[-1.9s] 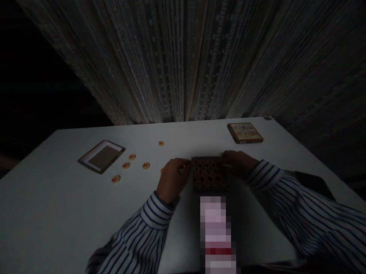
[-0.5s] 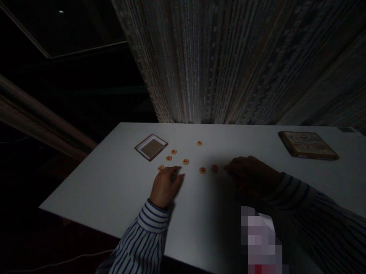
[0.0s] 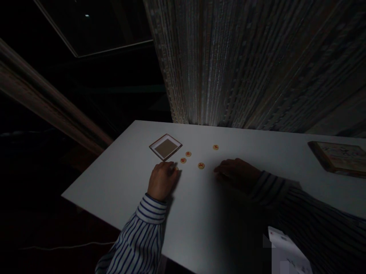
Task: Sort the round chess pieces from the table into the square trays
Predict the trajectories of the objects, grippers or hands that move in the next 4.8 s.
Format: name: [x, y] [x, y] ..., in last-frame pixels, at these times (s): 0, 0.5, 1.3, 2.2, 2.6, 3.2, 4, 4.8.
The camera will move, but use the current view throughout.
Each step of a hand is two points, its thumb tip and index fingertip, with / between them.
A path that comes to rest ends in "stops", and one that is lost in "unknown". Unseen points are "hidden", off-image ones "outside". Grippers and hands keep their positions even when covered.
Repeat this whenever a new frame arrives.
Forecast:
round wooden chess piece: [174, 165] [180, 170] hidden hidden hidden hidden hidden hidden
round wooden chess piece: [183, 161] [183, 161] [183, 161] [183, 161] [183, 161] [183, 161] [184, 160] [230, 176]
left hand: [178, 170]/[175, 164] [181, 173]/[182, 169] [270, 188]/[267, 181] [254, 182]/[254, 177] [254, 182]/[254, 179] [244, 186]/[245, 183] [186, 163]/[182, 160] [233, 186]/[232, 178]
right hand: [220, 176]/[214, 175] [210, 176]/[205, 175] [275, 194]/[264, 185] [289, 193]/[282, 188] [289, 195]/[283, 190] [284, 192]/[273, 181] [214, 174]/[208, 170] [238, 180]/[233, 176]

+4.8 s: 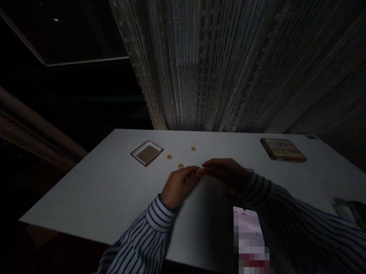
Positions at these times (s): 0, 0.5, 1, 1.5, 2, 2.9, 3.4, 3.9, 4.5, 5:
round wooden chess piece: [200, 170] [226, 172] [241, 171] hidden hidden hidden hidden hidden hidden hidden
left hand: [201, 175]/[202, 170] [225, 176]/[224, 171] [237, 173]/[237, 166] [220, 177]/[221, 174] [220, 179]/[222, 176] [216, 181]/[217, 176] [196, 195]/[200, 193] [194, 201]/[196, 200] [187, 198]/[189, 198] [191, 177]/[194, 174]
right hand: [205, 171]/[203, 169] [230, 175]/[224, 171] [241, 174]/[233, 167] [242, 178]/[234, 171] [238, 178]/[236, 176] [246, 174]/[239, 169] [250, 171]/[243, 170] [260, 177]/[250, 174] [249, 177]/[241, 174] [212, 174]/[210, 169]

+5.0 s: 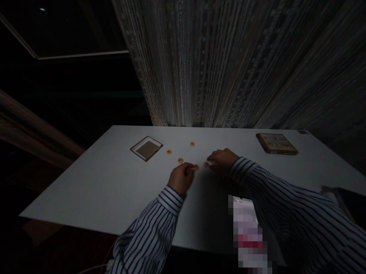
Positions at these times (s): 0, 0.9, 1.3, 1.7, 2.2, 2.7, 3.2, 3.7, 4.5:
round wooden chess piece: [206, 164] hidden hidden [231, 161] hidden hidden hidden hidden hidden
left hand: [191, 170]/[194, 167] [210, 168]/[212, 169] [219, 166]/[219, 167] [223, 164]/[223, 167] [218, 168]/[219, 168] [218, 168]/[219, 168] [219, 169]/[220, 169] [223, 176]/[226, 173] [220, 179]/[222, 174]
right hand: [211, 166]/[208, 162] [215, 172]/[207, 165] [221, 169]/[217, 162] [231, 164]/[226, 160] [228, 168]/[227, 168] [227, 169]/[228, 169] [231, 169]/[229, 168] [243, 173]/[241, 172] [240, 171]/[234, 167]

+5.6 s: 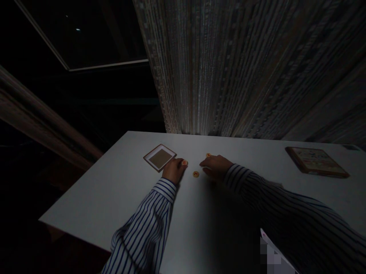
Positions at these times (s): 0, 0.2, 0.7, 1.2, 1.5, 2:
round wooden chess piece: [185, 163] [195, 166] [245, 188] [266, 195] [256, 186] hidden
left hand: [186, 165]/[185, 162] [196, 169]/[195, 163] [250, 197]/[243, 179] [272, 202]/[265, 193] [259, 193]/[256, 186] [245, 193]/[244, 187]
right hand: [205, 170]/[200, 166] [212, 168]/[207, 165] [248, 185]/[243, 180] [267, 199]/[257, 191] [263, 192]/[255, 186] [255, 182]/[251, 180]

